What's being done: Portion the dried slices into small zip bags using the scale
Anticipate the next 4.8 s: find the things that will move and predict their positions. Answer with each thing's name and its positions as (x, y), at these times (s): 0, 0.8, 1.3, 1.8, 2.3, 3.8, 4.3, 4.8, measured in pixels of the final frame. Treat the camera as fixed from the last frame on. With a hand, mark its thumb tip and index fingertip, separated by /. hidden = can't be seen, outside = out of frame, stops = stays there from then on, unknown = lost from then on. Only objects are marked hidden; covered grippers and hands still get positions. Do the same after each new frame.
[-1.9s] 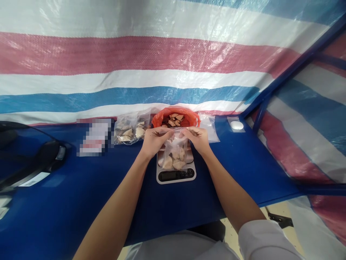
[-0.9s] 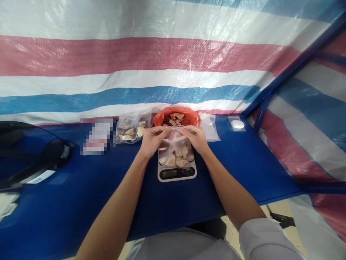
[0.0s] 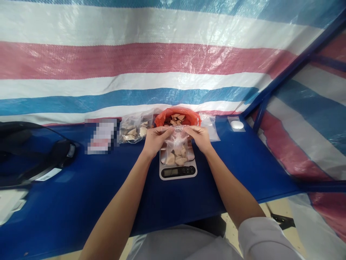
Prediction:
clear zip bag full of dried slices: (176, 148) (151, 132) (130, 123) (134, 127) stops
left hand: (175, 129)/(175, 131) (133, 124)/(133, 119) (133, 138)/(134, 126) (127, 136)/(132, 130) (134, 134)/(135, 125) (156, 154)/(155, 143) stops
right hand: (184, 128)/(182, 131) (155, 127)/(153, 125) (131, 117)/(128, 118) unknown

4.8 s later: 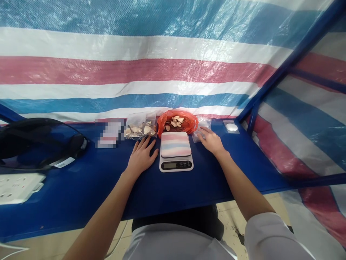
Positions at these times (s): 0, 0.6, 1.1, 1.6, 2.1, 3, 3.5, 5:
small clear zip bag: hidden hidden hidden (203, 132) (205, 134) (175, 140) (174, 141) (161, 141)
left hand: (156, 149)/(156, 140) (157, 150)/(156, 141) (157, 150)/(156, 141) (156, 150)/(155, 141) (156, 144)/(157, 140) (169, 124)/(176, 127) (164, 132)/(164, 132) (166, 126)/(167, 127)
right hand: (198, 135)/(196, 130) (199, 135)/(197, 135) (197, 137)/(196, 136) (198, 136)/(197, 136) (203, 133)/(201, 134) (178, 125)/(176, 126) (185, 123)/(184, 126) (167, 127)/(168, 129)

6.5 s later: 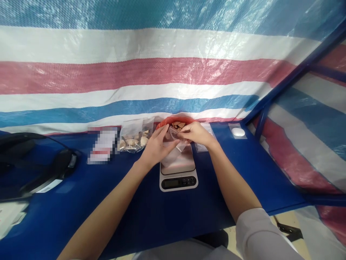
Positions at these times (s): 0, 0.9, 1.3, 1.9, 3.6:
small clear zip bag: (176, 140) (173, 148) (174, 148) (162, 143) (166, 143)
left hand: (178, 142)/(171, 125) (180, 146)/(172, 129) (181, 147)/(173, 127) (171, 135)/(164, 125) (173, 138)/(169, 128)
right hand: (176, 136)/(183, 141) (174, 136)/(174, 140) (173, 137)/(172, 141) (178, 131)/(175, 130) (180, 122)/(176, 119)

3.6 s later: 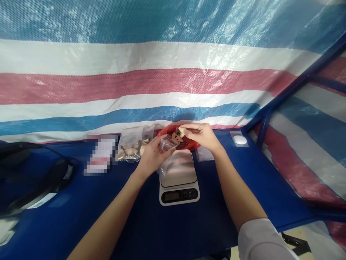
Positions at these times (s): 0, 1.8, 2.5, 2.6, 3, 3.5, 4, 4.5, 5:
small clear zip bag: (167, 153) (159, 153) (160, 153) (160, 154) (162, 155) (162, 158) (161, 155) (156, 153) (155, 152)
left hand: (175, 148)/(170, 137) (168, 149)/(163, 138) (168, 149)/(164, 138) (168, 149)/(164, 138) (172, 152)/(168, 139) (172, 155)/(171, 144) (169, 151)/(165, 139) (164, 146)/(157, 136) (164, 146)/(157, 136)
right hand: (182, 132)/(178, 128) (173, 139)/(173, 139) (175, 139)/(172, 138) (176, 139)/(172, 138) (175, 140)/(170, 140) (170, 150)/(162, 152) (175, 142)/(169, 139) (167, 142)/(165, 144) (168, 145)/(168, 144)

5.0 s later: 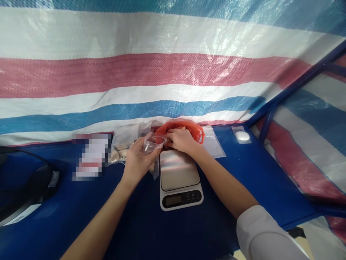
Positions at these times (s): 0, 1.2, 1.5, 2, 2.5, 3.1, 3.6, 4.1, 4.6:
small clear zip bag: (154, 152) (164, 158) (162, 160) (170, 159) (181, 162) stops
left hand: (163, 146)/(155, 134) (174, 157)/(172, 143) (172, 156)/(170, 141) (180, 159)/(174, 137) (171, 172)/(168, 153) (162, 173)/(161, 158) (155, 178)/(153, 163) stops
right hand: (167, 143)/(167, 143) (168, 149)/(164, 153) (165, 151)/(158, 154) (173, 156)/(171, 157) (200, 160)/(197, 158) (211, 159)/(208, 155) (207, 165)/(205, 153) stops

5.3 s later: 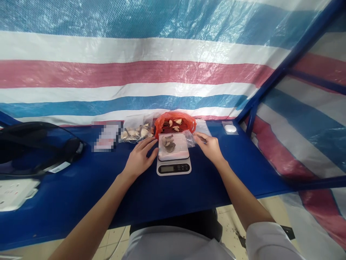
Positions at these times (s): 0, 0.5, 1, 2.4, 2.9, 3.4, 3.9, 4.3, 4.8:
small clear zip bag: (175, 142) (176, 143) (174, 142) (163, 137) (162, 136) (163, 139) (161, 137) (166, 137) (174, 143)
left hand: (158, 149)/(159, 140) (170, 148)/(170, 137) (179, 145)/(175, 125) (169, 136)/(164, 119) (168, 135)/(164, 119) (171, 137)/(166, 120) (171, 135)/(167, 121) (175, 138)/(169, 120) (167, 148)/(166, 136)
right hand: (194, 137)/(192, 134) (187, 136)/(186, 132) (173, 132)/(170, 128) (175, 128)/(171, 129) (172, 125)/(170, 125) (165, 128)/(162, 131) (164, 128)/(158, 128) (168, 132)/(166, 133) (188, 138)/(186, 139)

